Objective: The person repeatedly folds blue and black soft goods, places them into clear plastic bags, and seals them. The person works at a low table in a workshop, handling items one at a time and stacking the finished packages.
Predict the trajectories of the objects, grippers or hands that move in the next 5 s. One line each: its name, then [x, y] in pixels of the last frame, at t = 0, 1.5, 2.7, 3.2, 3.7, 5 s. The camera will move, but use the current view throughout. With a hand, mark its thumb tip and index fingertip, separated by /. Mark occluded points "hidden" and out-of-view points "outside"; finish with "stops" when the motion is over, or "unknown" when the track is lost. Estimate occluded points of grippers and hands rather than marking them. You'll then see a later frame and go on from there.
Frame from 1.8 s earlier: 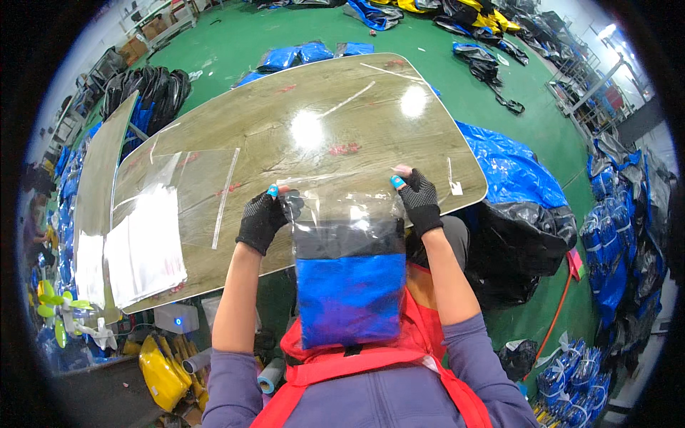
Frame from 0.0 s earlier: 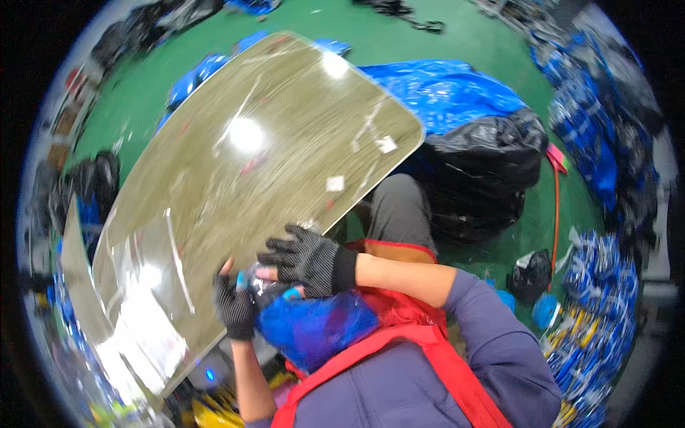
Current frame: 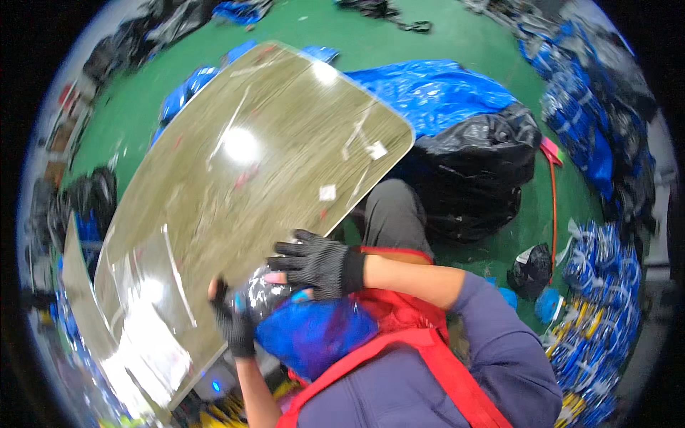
packaged blue and black folded bag: [308, 324] [203, 81] stops
blue and black tarpaulin bag: [455, 110] [280, 240] [251, 217] [277, 245] [278, 265] [259, 236]
left hand: [233, 297]/[215, 283] [145, 288]/[156, 278] [368, 228]/[367, 201] [225, 224]/[221, 204] [148, 256]/[138, 261] [139, 300]/[131, 289]
right hand: [299, 279]/[279, 258] [366, 112]/[364, 103] [230, 58]/[235, 54] [266, 143]/[244, 131] [331, 211]/[305, 201] [300, 75]/[304, 31]

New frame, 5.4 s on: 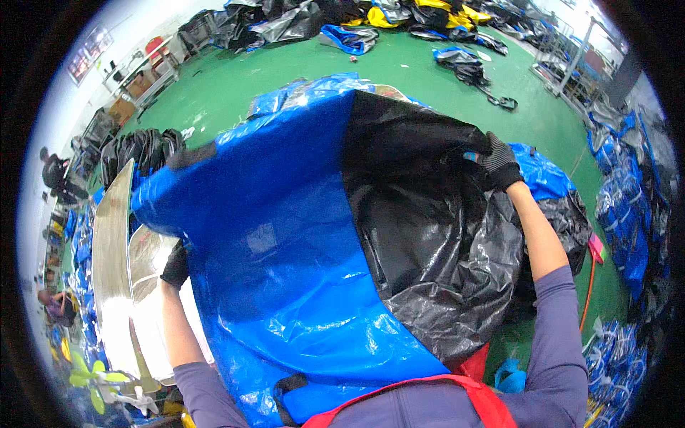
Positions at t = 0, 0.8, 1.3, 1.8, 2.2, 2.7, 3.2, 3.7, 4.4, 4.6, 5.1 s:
blue and black tarpaulin bag: [337, 246] [350, 271] [340, 280] [348, 293] [368, 289] [355, 258] [317, 281] [335, 281] [359, 266] [357, 266] [360, 261]
left hand: [186, 251]/[188, 238] [193, 266]/[191, 260] [260, 280]/[250, 249] [301, 253]/[301, 226] [378, 281]/[386, 246] [389, 282]/[390, 263] [216, 390]/[200, 373] [211, 369]/[211, 367] [356, 291]/[359, 263] [367, 271]/[376, 243] [396, 278]/[404, 250]
right hand: [473, 153]/[484, 137] [479, 145]/[469, 124] [420, 242]/[396, 221] [417, 234]/[408, 205] [483, 329]/[469, 316] [411, 241]/[414, 236] [404, 220]/[420, 218] [433, 233]/[443, 224] [437, 280]/[435, 253] [434, 295]/[420, 283] [388, 223]/[393, 203]

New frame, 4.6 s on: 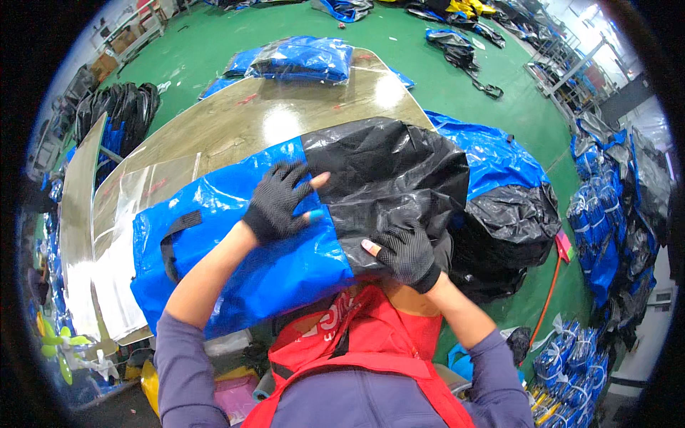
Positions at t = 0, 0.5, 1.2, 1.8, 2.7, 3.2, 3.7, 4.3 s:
blue and black tarpaulin bag: [305, 219] [311, 216] [288, 229] [307, 225] [337, 217] [335, 213] [275, 237] [264, 238]
left hand: [316, 227]/[327, 198] [345, 237]/[357, 209] [152, 324]/[154, 316] [301, 246]/[282, 205] [343, 231]/[333, 188] [389, 221]/[379, 177] [297, 248]/[297, 208] [172, 268]/[151, 268]
right hand: [383, 258]/[369, 243] [343, 180]/[352, 162] [354, 176]/[371, 159] [364, 176]/[378, 154] [408, 173]/[401, 156] [436, 184]/[448, 166] [303, 245]/[306, 193] [255, 241]/[257, 204]

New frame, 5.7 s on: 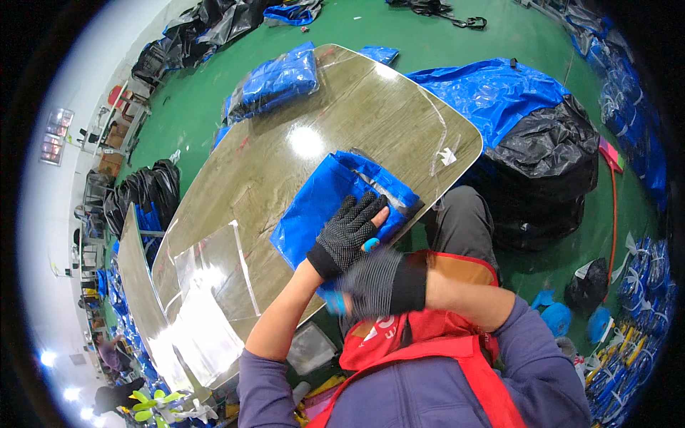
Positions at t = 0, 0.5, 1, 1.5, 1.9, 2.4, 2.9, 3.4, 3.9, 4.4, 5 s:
blue and black tarpaulin bag: [340, 209] [346, 228] [351, 219] [380, 236] [388, 244] [342, 321] [353, 314] [352, 316] [352, 316] [367, 312] [375, 308]
clear plastic bag: [214, 276] [214, 276] [214, 276] [252, 271] [255, 271] [253, 264] [266, 269] [271, 256] [290, 238] [320, 251] [326, 241]
left hand: [374, 248]/[383, 212] [353, 178]/[357, 156] [326, 267]/[322, 262] [320, 271]/[309, 258] [306, 264]/[301, 260] [301, 296]/[299, 280] [312, 301]/[307, 287] [302, 299]/[291, 293] [302, 301]/[279, 288] [354, 340]/[339, 318] [337, 334]/[337, 332]
right hand: [352, 280]/[330, 250] [380, 250]/[368, 218] [392, 232]/[394, 204] [416, 228]/[408, 206] [423, 231]/[416, 209] [375, 277]/[385, 262] [341, 232]/[344, 237] [360, 246]/[359, 245] [382, 276]/[376, 265] [397, 312]/[395, 298] [411, 310]/[409, 303]

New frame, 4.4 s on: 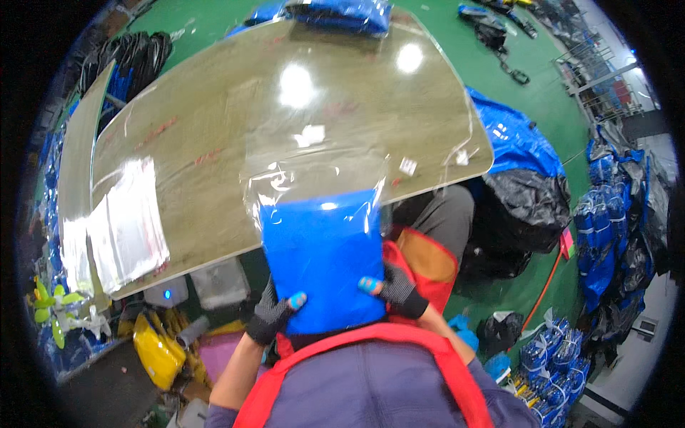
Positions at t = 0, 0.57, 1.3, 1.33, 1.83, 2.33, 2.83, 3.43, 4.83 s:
blue and black tarpaulin bag: [324, 262] [331, 262] [328, 236] [325, 238] [343, 246] [314, 243] [319, 207] [345, 266] [374, 123]
clear plastic bag: [314, 177] [321, 171] [338, 159] [333, 161] [353, 195] [319, 190] [320, 192] [337, 298] [399, 133]
left hand: [302, 287]/[287, 258] [280, 275]/[280, 273] [310, 234]/[293, 205] [311, 232]/[294, 203] [314, 231]/[298, 202] [311, 237]/[295, 210] [309, 235]/[295, 210] [339, 249]/[325, 192] [236, 115]/[233, 86]
right hand: [362, 273]/[354, 259] [370, 276]/[362, 270] [362, 296]/[367, 263] [361, 297]/[367, 260] [370, 274]/[369, 237] [357, 286]/[346, 245] [413, 258]/[373, 216] [414, 223]/[449, 152] [465, 81]/[447, 53]

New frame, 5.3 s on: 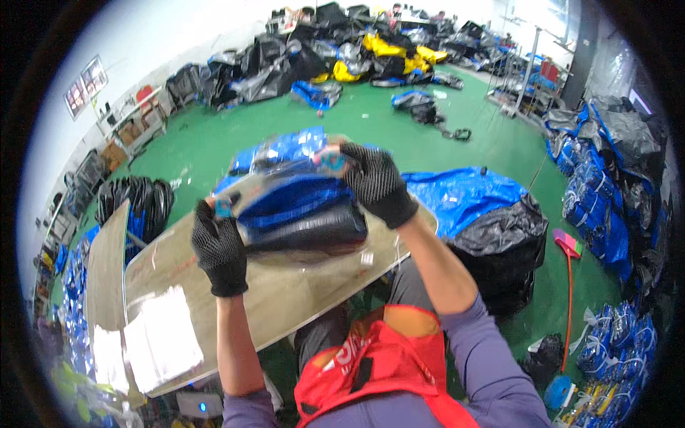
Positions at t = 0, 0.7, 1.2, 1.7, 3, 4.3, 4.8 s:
blue and black tarpaulin bag: [298, 216] [307, 238] [311, 248] [343, 323] [329, 332] stops
clear plastic bag: [294, 209] [304, 227] [303, 230] [333, 310] [325, 319] [321, 322] [328, 331]
thin adhesive liner strip: hidden hidden hidden hidden hidden [323, 244] [304, 263]
left hand: [222, 210]/[227, 202] [265, 248]/[262, 236] [230, 239]/[241, 251] [284, 287]/[291, 287] [260, 269]/[278, 269] [248, 273]/[264, 271] [269, 338]/[279, 331]
right hand: [334, 162]/[323, 154] [339, 178]/[333, 176] [364, 164]/[360, 158] [361, 246]/[352, 254] [295, 213]/[290, 208] [333, 249]/[335, 251] [372, 291]/[357, 285]

